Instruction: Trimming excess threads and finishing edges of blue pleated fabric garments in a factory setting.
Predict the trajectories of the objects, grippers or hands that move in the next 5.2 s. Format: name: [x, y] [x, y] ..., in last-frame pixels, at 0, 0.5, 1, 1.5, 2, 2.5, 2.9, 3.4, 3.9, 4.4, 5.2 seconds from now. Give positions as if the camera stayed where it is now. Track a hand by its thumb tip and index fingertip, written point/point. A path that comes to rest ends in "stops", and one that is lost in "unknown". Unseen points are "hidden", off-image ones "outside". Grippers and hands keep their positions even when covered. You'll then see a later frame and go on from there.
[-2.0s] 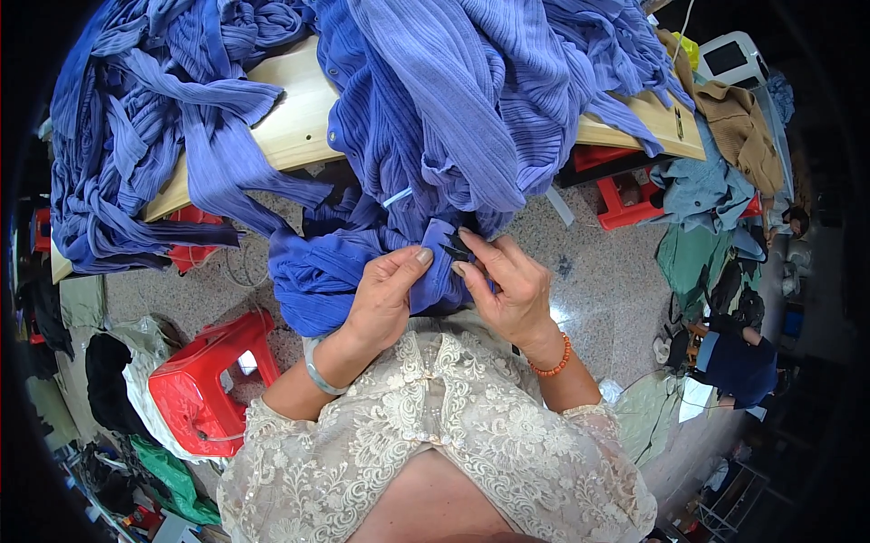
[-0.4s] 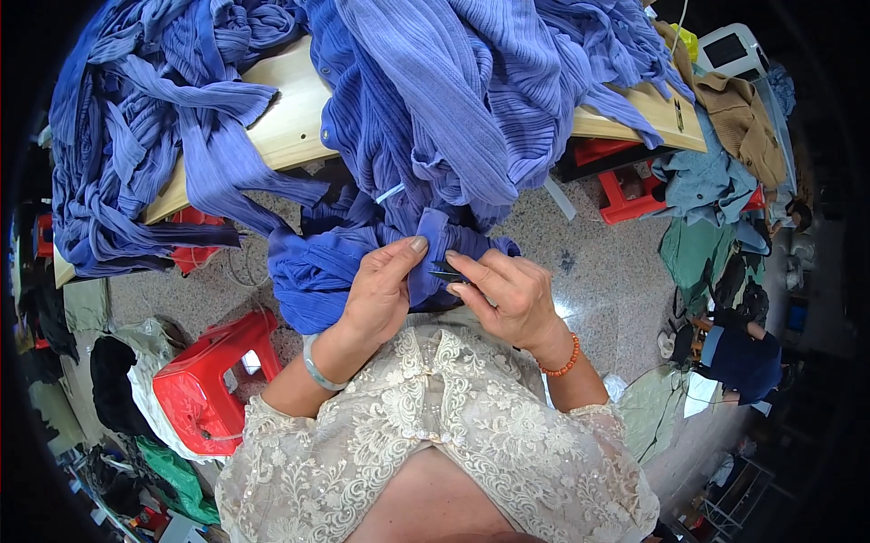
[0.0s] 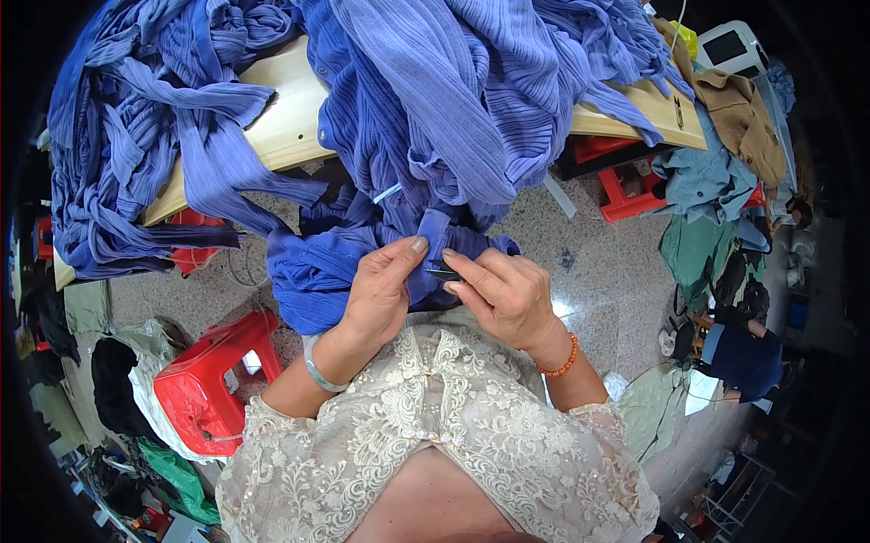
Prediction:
blue ribbed garment: [367, 266] [366, 265] [368, 265] [369, 265] [374, 263] [381, 263] [386, 265] [384, 259] [375, 256] stops
black thread snips: [450, 274] [451, 273] [460, 274] [486, 255] [492, 242] [505, 252] [524, 238] [543, 223] [497, 263] [479, 270] [479, 263]
left hand: [415, 242]/[435, 242] [418, 246]/[426, 236] [421, 245]/[427, 238] [423, 247]/[430, 241] [430, 260]/[440, 256] [454, 283]/[457, 268] [455, 289]/[461, 277] [445, 267]/[461, 276] [432, 249]/[447, 258] [434, 248]/[450, 258] [449, 272]/[462, 263]
right hand: [456, 286]/[453, 256] [462, 284]/[456, 259] [469, 285]/[465, 261] [483, 267]/[485, 241] [477, 255]/[469, 255] [484, 257]/[487, 261] [504, 240]/[505, 263] [522, 222]/[519, 236] [490, 273]/[496, 241] [482, 283]/[486, 252] [480, 274]/[484, 244]

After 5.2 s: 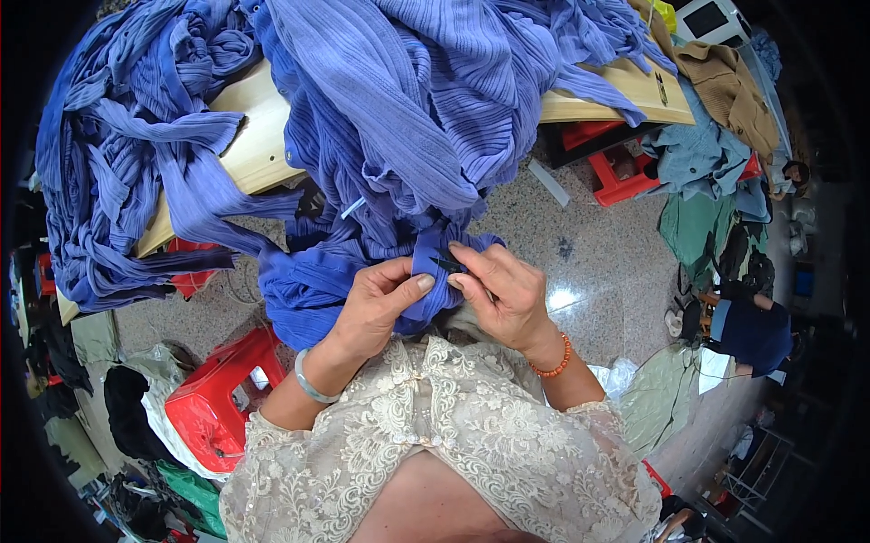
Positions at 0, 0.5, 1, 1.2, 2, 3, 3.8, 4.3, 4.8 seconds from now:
black thread snips: [455, 267] [455, 276] [455, 290] [454, 295] [451, 278] [462, 286] [468, 294] [452, 273] [452, 276]
left hand: [426, 279]/[439, 268] [417, 270]/[428, 257] [414, 268]/[424, 253] [415, 267]/[425, 252] [416, 264]/[427, 254] [413, 257]/[428, 253] stops
right hand: [458, 278]/[458, 248] [461, 287]/[459, 258] [459, 304]/[454, 271] [459, 307]/[454, 274] [461, 291]/[456, 266] [462, 299]/[460, 269] [453, 322]/[456, 279] [459, 288]/[461, 260] [460, 290]/[461, 262]

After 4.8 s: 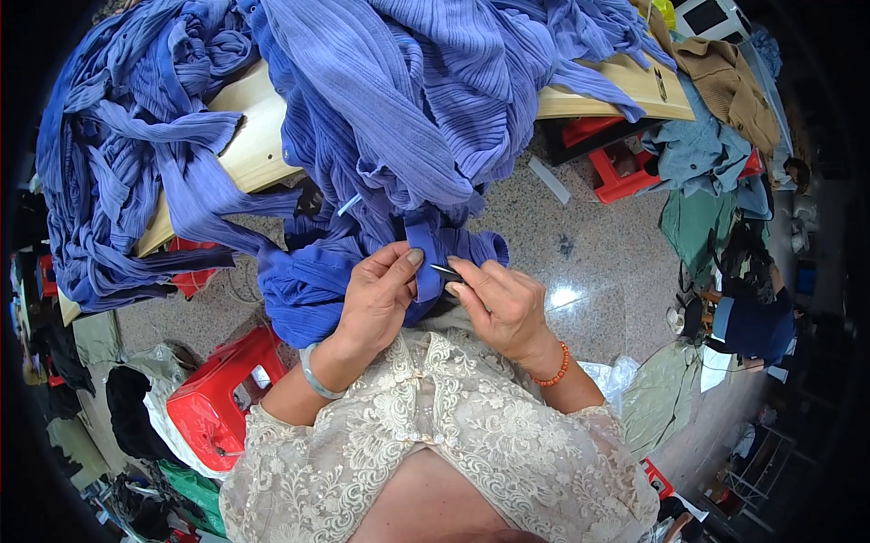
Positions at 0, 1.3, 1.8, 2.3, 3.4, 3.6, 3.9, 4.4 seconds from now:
blue ribbed garment: [353, 267] [339, 278] [322, 292] [321, 299] [361, 279] [365, 279] [367, 274] [370, 283]
black thread snips: [450, 273] [449, 248] [476, 237] [464, 239] [596, 160] [585, 161] [587, 164] [617, 164]
left hand: [411, 253]/[425, 246] [418, 270]/[430, 267] [426, 283]/[431, 276] [396, 284]/[408, 278] [369, 299]/[389, 289] [372, 298]/[395, 287] [371, 290]/[394, 281] [371, 296]/[384, 287]
right hand: [458, 287]/[459, 259] [439, 263]/[424, 237] [459, 258]/[445, 216] [440, 255]/[424, 225] [565, 170]/[565, 143] [555, 173]/[554, 147] [558, 174]/[557, 149] [592, 170]/[592, 150]

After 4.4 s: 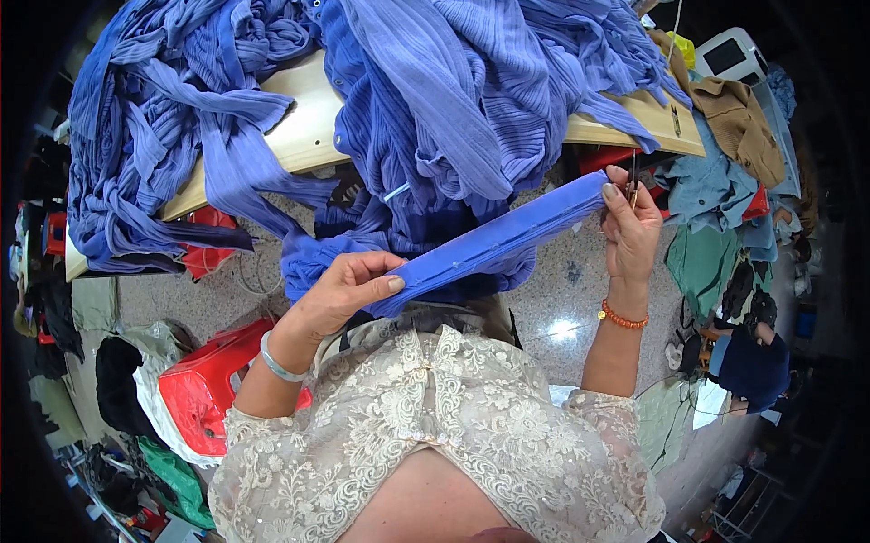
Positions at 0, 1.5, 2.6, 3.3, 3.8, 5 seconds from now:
blue ribbed garment: [402, 269] [377, 265] [376, 264] [372, 264] [374, 269] [361, 263]
black thread snips: [632, 185] [474, 270] [460, 277] [494, 281] [511, 249] [448, 272]
left hand: [403, 281]/[414, 276] [418, 268]/[438, 270] [421, 267]/[440, 269] [425, 265]/[447, 270] [427, 301]/[444, 299] [410, 279]/[433, 264]
right hand: [610, 188]/[611, 171] [473, 283]/[477, 248] [464, 290]/[465, 256] [469, 294]/[474, 249] [476, 258]/[485, 261] [453, 287]/[452, 248]

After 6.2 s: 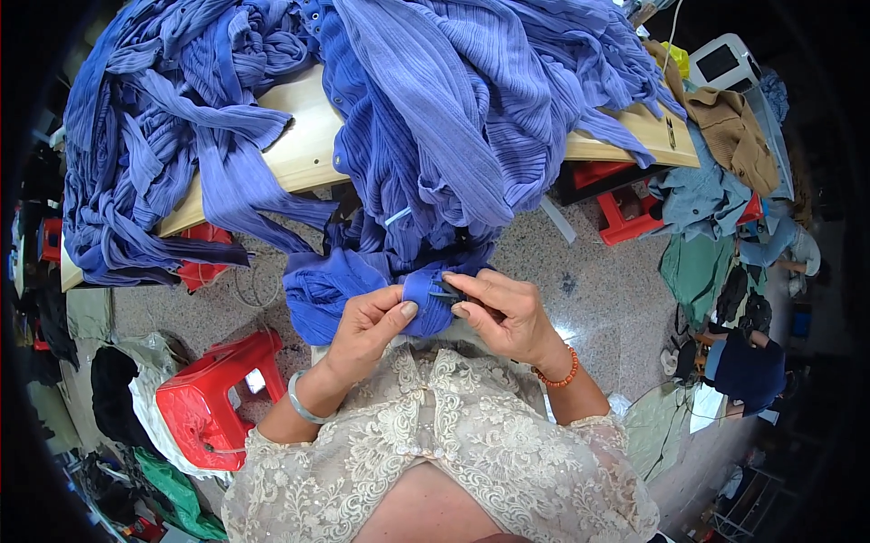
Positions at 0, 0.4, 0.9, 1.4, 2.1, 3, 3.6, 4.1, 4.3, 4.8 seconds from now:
black thread snips: [450, 295] [446, 310] [447, 305] [443, 304] [455, 295] [451, 295] [451, 293] [442, 309] [452, 325] [459, 304]
left hand: [411, 306]/[431, 294] [410, 300]/[431, 289] [413, 297]/[436, 284] [410, 292]/[431, 281] stops
right hand: [462, 306]/[453, 273] [457, 324]/[451, 287] [458, 320]/[453, 287] [457, 320]/[452, 286] [462, 310]/[465, 274] [457, 309]/[459, 275] [461, 308]/[458, 274] [452, 321]/[449, 288] [457, 334]/[451, 300] [466, 319]/[463, 285]

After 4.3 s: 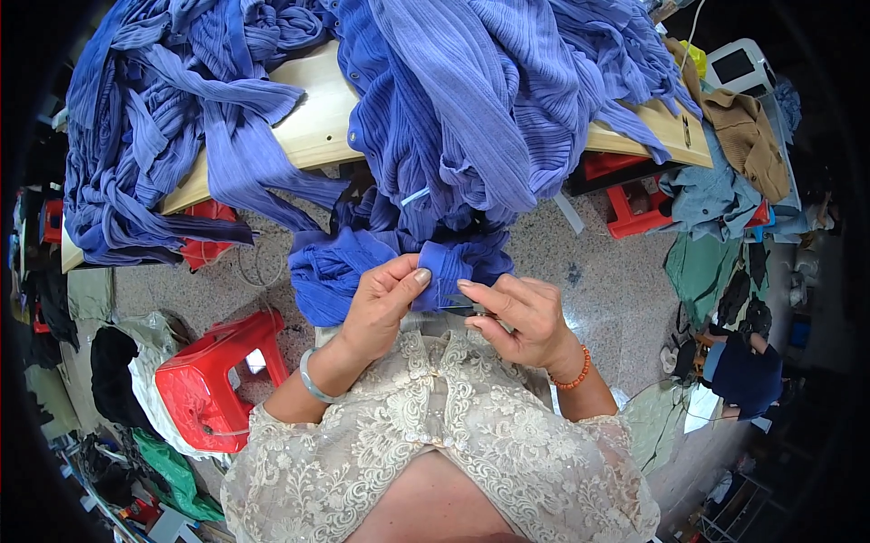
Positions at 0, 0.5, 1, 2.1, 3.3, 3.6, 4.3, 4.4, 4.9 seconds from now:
blue ribbed garment: [374, 265] [374, 264] [376, 266] [381, 263] [392, 259] [383, 260] stops
black thread snips: [466, 311] [473, 290] [455, 283] [535, 262] [508, 243] [502, 266] [476, 269] stops
right hand: [470, 321]/[467, 286] [479, 305]/[479, 271] [471, 297]/[467, 269] [522, 262]/[529, 246] [484, 249]/[498, 234] [486, 275]/[492, 237] unknown

